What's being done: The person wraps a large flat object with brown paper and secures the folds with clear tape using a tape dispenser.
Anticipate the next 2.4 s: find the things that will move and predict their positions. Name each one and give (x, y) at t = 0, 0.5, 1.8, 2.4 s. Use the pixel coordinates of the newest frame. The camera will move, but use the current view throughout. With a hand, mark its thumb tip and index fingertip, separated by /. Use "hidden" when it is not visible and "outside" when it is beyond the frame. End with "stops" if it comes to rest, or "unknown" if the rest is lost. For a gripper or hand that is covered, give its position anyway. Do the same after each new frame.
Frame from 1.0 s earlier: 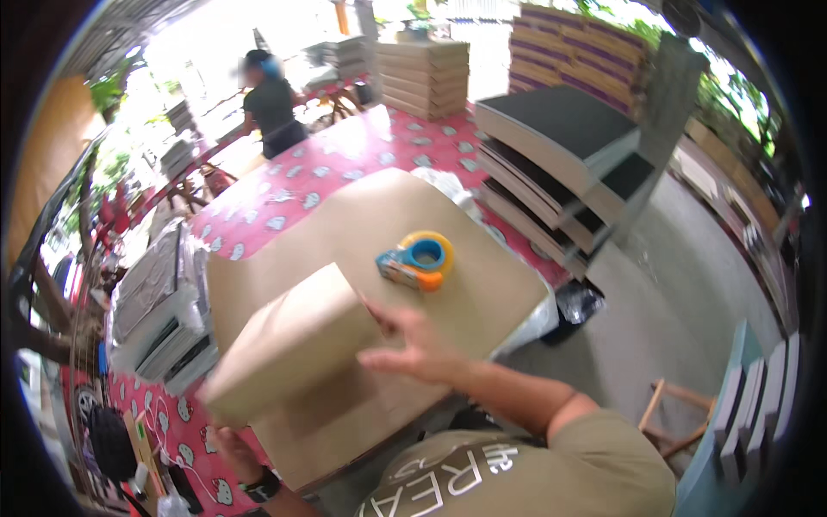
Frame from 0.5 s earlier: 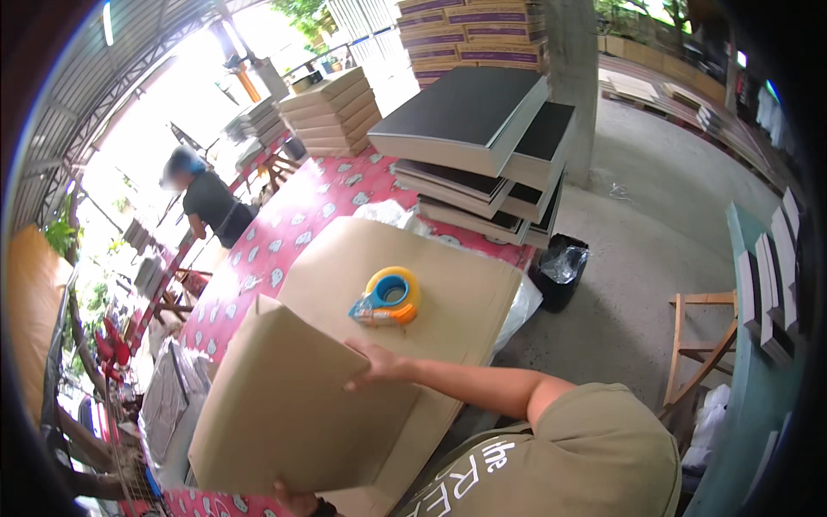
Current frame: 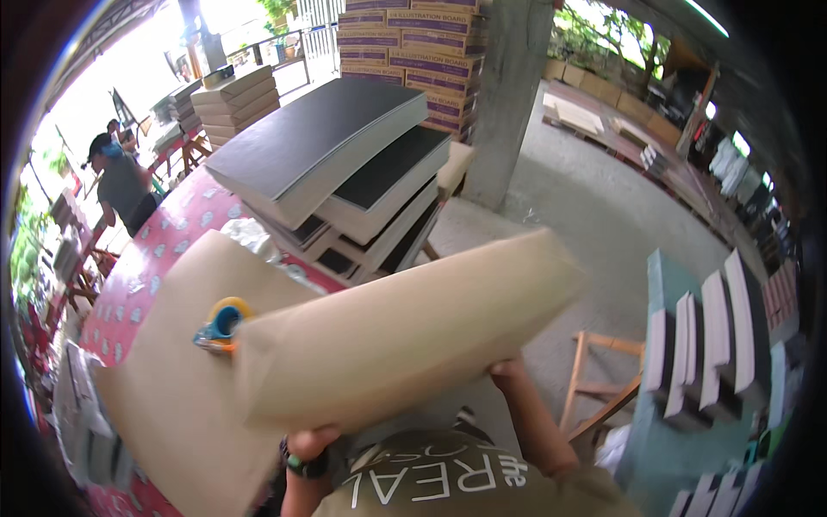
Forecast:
brown paper-wrapped package: (403, 336) (565, 272) (409, 160) (409, 164)
left hand: (332, 420)/(319, 385) (537, 284)/(521, 261) (454, 183)/(426, 185) (443, 212)/(437, 217)
right hand: (486, 371)/(478, 335) (609, 293)/(596, 291) (416, 138)/(407, 143) (416, 135)/(408, 124)

